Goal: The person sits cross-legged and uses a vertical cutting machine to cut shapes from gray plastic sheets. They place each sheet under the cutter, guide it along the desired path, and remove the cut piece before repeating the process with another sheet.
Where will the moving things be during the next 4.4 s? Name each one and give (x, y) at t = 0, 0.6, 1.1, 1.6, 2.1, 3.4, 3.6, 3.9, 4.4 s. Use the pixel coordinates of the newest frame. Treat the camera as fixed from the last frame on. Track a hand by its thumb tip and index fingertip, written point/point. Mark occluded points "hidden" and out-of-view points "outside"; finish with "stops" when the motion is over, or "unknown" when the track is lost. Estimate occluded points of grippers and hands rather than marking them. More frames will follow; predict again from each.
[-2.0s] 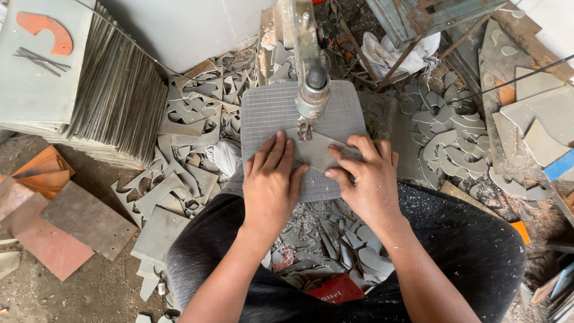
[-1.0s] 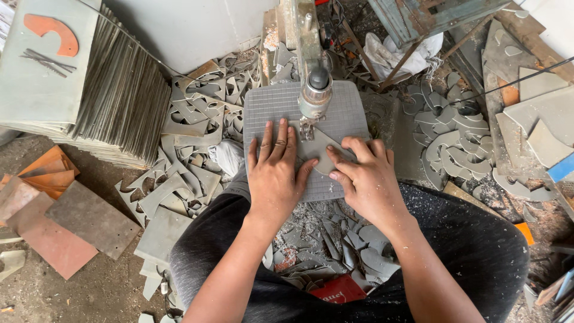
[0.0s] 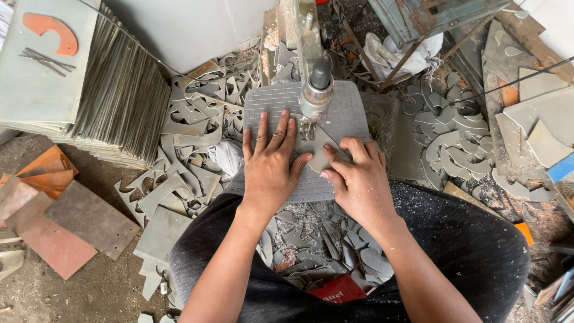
left hand: (311, 155)/(291, 121) (309, 157)/(292, 129) (312, 164)/(292, 135) (317, 164)/(290, 130) (312, 161)/(291, 125) (303, 157)/(278, 113) (300, 154)/(275, 113) (306, 174)/(295, 150) (311, 184)/(293, 148)

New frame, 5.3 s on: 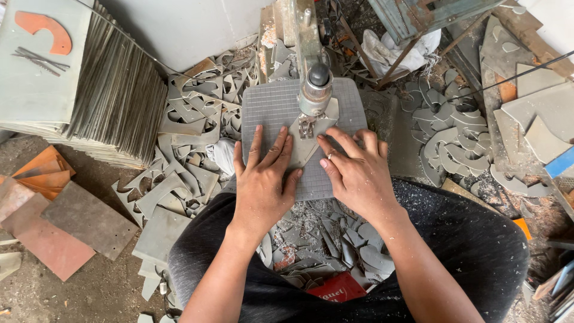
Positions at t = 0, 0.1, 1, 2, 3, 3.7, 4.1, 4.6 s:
gray plastic piece: (307, 139) (307, 138) (306, 134) (308, 130) (310, 127) stops
left hand: (296, 172)/(288, 138) (295, 172)/(288, 137) (281, 163)/(281, 134) (276, 156)/(273, 135) (275, 149)/(272, 129) (273, 139)/(267, 120) (273, 134)/(267, 117) (272, 132)/(267, 113)

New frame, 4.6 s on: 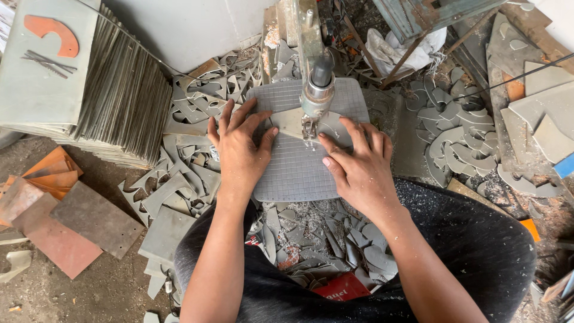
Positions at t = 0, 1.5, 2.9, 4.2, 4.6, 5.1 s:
gray plastic piece: (315, 126) (358, 98) hidden hidden hidden hidden
gray plastic piece: hidden hidden hidden hidden (361, 254) (335, 171)
left hand: (275, 133)/(270, 115) (288, 178)/(287, 175) (330, 204)/(329, 188) (343, 255)/(341, 249) (342, 252)/(342, 248) (317, 183)/(311, 156)
right hand: (327, 162)/(322, 142) (371, 135)/(382, 130) (421, 134)/(444, 97) (364, 152)/(379, 122) (368, 155)/(377, 124) (368, 164)/(367, 161)

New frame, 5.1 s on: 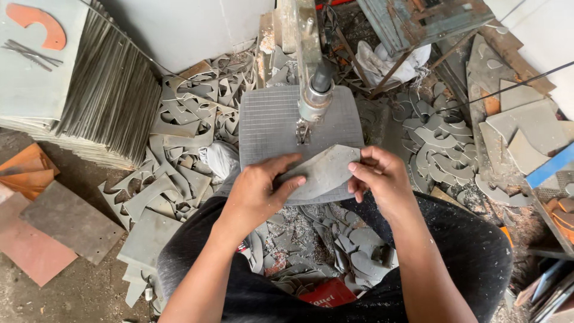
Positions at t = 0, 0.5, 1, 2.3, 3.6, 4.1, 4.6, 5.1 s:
gray plastic piece: (321, 172) (371, 165) (316, 173) (313, 161) (312, 158) stops
left hand: (303, 183)/(298, 157) (327, 211)/(332, 184) (283, 172)/(287, 170) (301, 178)/(288, 155) (300, 172)/(287, 148) (298, 168)/(285, 144) (301, 165)/(284, 141) (309, 166)/(282, 136)
right hand: (353, 166)/(351, 164) (369, 183)/(378, 188) (331, 193)/(334, 165) (329, 185)/(326, 164) (327, 181)/(323, 160) (323, 179)/(322, 157) (322, 178)/(321, 156) (317, 177)/(319, 155)

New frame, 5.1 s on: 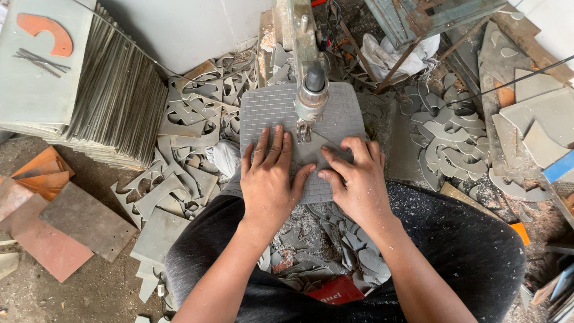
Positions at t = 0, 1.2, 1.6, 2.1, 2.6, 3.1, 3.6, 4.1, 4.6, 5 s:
left hand: (313, 166)/(284, 135) (308, 162)/(287, 124) (308, 161)/(286, 123) (307, 159)/(286, 121) (302, 156)/(288, 114) (301, 155)/(290, 115) (297, 152)/(288, 118) (305, 164)/(286, 129) (301, 160)/(288, 124) (299, 158)/(291, 122)
right hand: (321, 177)/(323, 154) (318, 178)/(326, 150) (333, 179)/(340, 153) (330, 176)/(337, 153) (322, 178)/(332, 158) (318, 176)/(330, 158) (312, 177)/(326, 161) (313, 179)/(323, 164) (326, 180)/(319, 165) (321, 183)/(316, 165)

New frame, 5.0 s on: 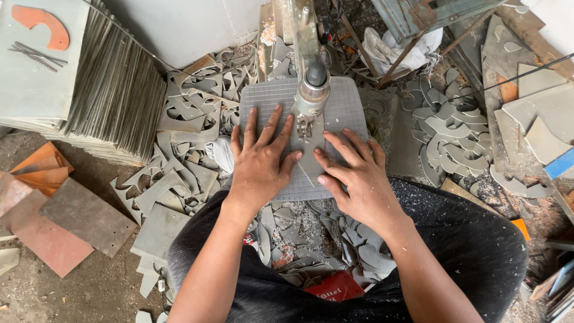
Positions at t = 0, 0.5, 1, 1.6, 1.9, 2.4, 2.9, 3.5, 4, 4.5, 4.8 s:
gray plastic piece: (308, 146) (306, 145) (306, 146) (305, 143) (303, 141) (303, 137) (304, 134) (306, 131) (308, 126) stops
left hand: (300, 154)/(292, 117) (305, 166)/(290, 140) (318, 175)/(288, 132) (304, 176)/(291, 130) (297, 174)/(288, 130) (286, 169)/(287, 132) (282, 160)/(285, 130) (277, 153)/(279, 127) (273, 143)/(272, 124) (271, 136)/(268, 119) (273, 132)/(266, 114)
right hand: (321, 180)/(317, 161) (316, 179)/(314, 156) (327, 176)/(315, 153) (337, 162)/(327, 136) stops

